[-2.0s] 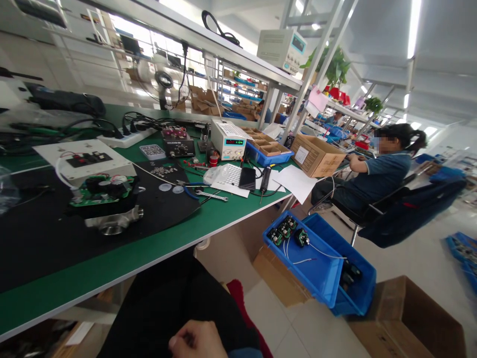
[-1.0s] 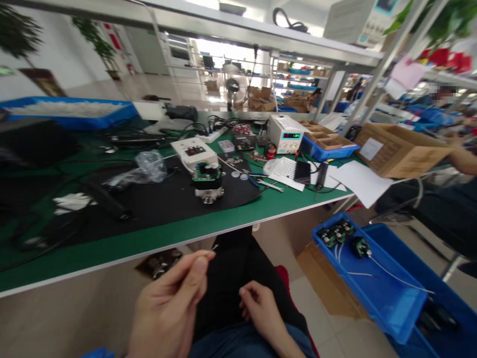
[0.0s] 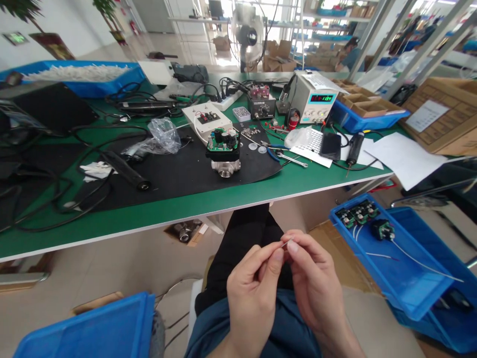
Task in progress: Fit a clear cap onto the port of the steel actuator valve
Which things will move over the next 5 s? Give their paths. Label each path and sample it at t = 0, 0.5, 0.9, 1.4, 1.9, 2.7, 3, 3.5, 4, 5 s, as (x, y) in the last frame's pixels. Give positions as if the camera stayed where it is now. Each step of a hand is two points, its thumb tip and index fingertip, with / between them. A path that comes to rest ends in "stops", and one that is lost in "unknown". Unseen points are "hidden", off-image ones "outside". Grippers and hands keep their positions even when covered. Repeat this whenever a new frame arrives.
steel actuator valve with circuit board: (224, 154) (224, 154) (224, 154) (224, 154) (224, 154) (224, 154) (224, 154) (224, 154) (224, 154) (220, 142)
small hex key: (285, 245) (293, 242) (288, 238) (283, 240) (280, 241) (262, 246) (258, 246) (262, 240) (270, 201) (248, 140)
left hand: (281, 252)/(285, 244) (286, 252)/(292, 242) (281, 251)/(283, 243) (276, 251)/(279, 244) (273, 252)/(275, 245) (257, 256)/(254, 250) (255, 255)/(252, 250) (259, 248)/(262, 253) (219, 191)/(206, 175) (221, 126)/(225, 131)
right hand: (289, 245)/(287, 243) (301, 239)/(297, 237) (309, 225)/(301, 224) (313, 221)/(310, 224) (309, 225)/(312, 229) unknown

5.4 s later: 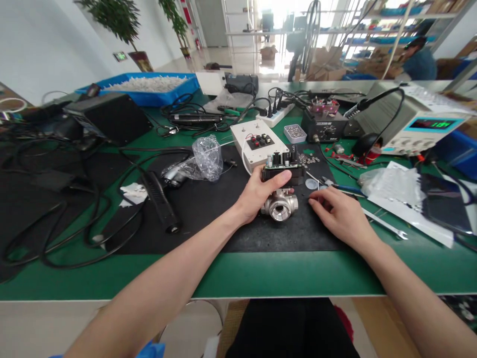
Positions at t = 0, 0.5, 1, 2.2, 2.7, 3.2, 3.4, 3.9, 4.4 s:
steel actuator valve with circuit board: (282, 186) (289, 203) (289, 204) (287, 187) (287, 184) (288, 189) (289, 201) (291, 206) (291, 206)
left hand: (294, 175)/(287, 169) (299, 233)/(278, 176) (278, 243)/(279, 173) (245, 129)/(249, 128) (244, 129)/(249, 130) unknown
right hand: (312, 202)/(310, 201) (310, 202)/(308, 201) (296, 233)/(308, 171) (293, 188)/(293, 165) (294, 174)/(291, 170) (296, 184)/(295, 166) (295, 220)/(297, 171) (328, 189)/(307, 168) (260, 157)/(260, 163)

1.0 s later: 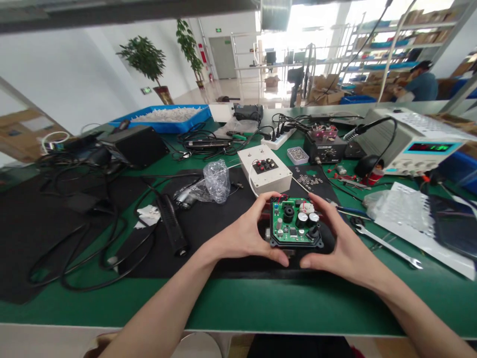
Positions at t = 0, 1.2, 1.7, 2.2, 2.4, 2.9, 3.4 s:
steel actuator valve with circuit board: (294, 229) (291, 211) (291, 207) (292, 212) (293, 225) (295, 230) (295, 230)
left hand: (283, 270)/(283, 198) (251, 154)/(255, 152) (250, 154)/(254, 154) unknown
right hand: (301, 260)/(310, 195) (297, 213)/(296, 189) (296, 199)/(294, 193) (299, 209)/(298, 190) (299, 246)/(299, 196) (330, 216)/(309, 192) (264, 183)/(265, 187)

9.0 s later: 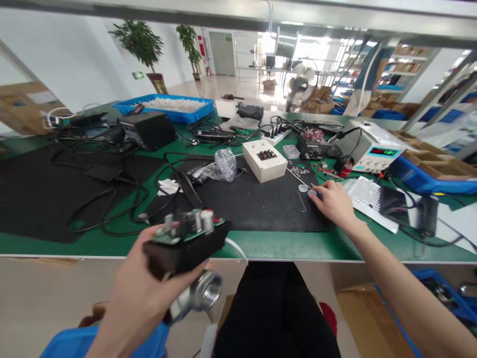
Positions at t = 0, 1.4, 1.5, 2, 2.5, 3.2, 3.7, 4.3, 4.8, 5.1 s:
steel actuator valve with circuit board: (189, 261) (266, 201) (266, 201) (263, 198) (264, 199) (266, 199) (267, 200) (242, 203) stops
clear round plastic cap: (312, 193) (281, 209) (265, 213) (264, 214) (267, 217) (267, 217) (266, 221) hidden hidden hidden
clear round plastic cap: (303, 188) (303, 188) (303, 188) (303, 188) (303, 188) (303, 188) (303, 188) (302, 188) (301, 186) (277, 207)
left hand: (214, 245)/(192, 224) (246, 212)/(241, 208) (247, 216)/(244, 212) (260, 218)/(263, 212) (261, 211)/(259, 211) (257, 203)/(247, 201) (281, 193)/(250, 177) (239, 188)/(237, 188) (239, 191)/(234, 186) (239, 191)/(234, 185)
right hand: (312, 193)/(313, 190) (285, 215)/(277, 205) (277, 223)/(264, 215) (275, 231)/(265, 224) (270, 210)/(268, 211) (274, 210)/(270, 211) (302, 195)/(301, 192) (301, 192)/(302, 191) (302, 187)/(304, 186) (282, 214)/(280, 210)

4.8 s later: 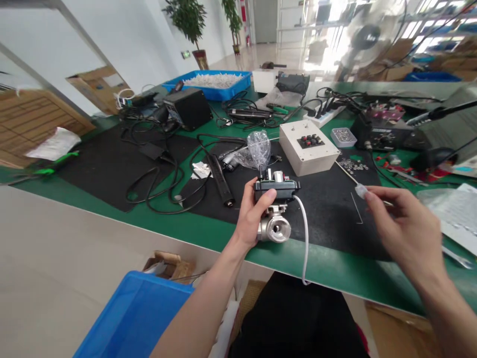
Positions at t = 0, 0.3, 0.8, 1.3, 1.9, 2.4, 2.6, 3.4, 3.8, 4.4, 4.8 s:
clear round plastic cap: (361, 191) (327, 226) (280, 232) (294, 250) (291, 250) (290, 251) (289, 251) (278, 231) (278, 230) (282, 232) (294, 233)
right hand: (364, 195)/(365, 192) (336, 241)/(333, 232) (297, 263)/(281, 245) (306, 267)/(296, 262) (303, 269)/(291, 262) (301, 268)/(291, 263) (301, 269)/(290, 264) (290, 256)/(278, 243) (287, 252)/(276, 240) (285, 250)/(275, 236) (303, 246)/(295, 239)

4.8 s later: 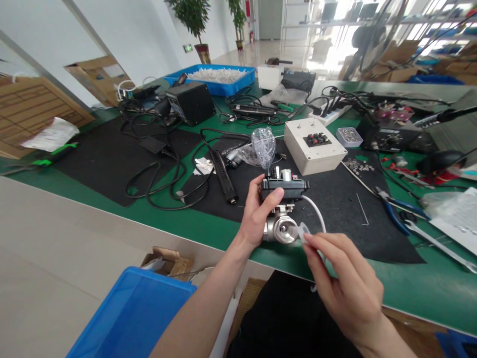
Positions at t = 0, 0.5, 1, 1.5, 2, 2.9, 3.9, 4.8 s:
clear round plastic cap: (304, 234) (314, 230) (312, 231) (312, 231) (312, 231) (310, 231) (304, 232) (287, 230)
right hand: (312, 247)/(305, 240) (321, 244)/(317, 236) (320, 245)/(317, 237) (320, 245)/(316, 238) (320, 245)/(315, 237) (319, 245)/(313, 238) (313, 248)/(304, 241) (293, 254)/(281, 238)

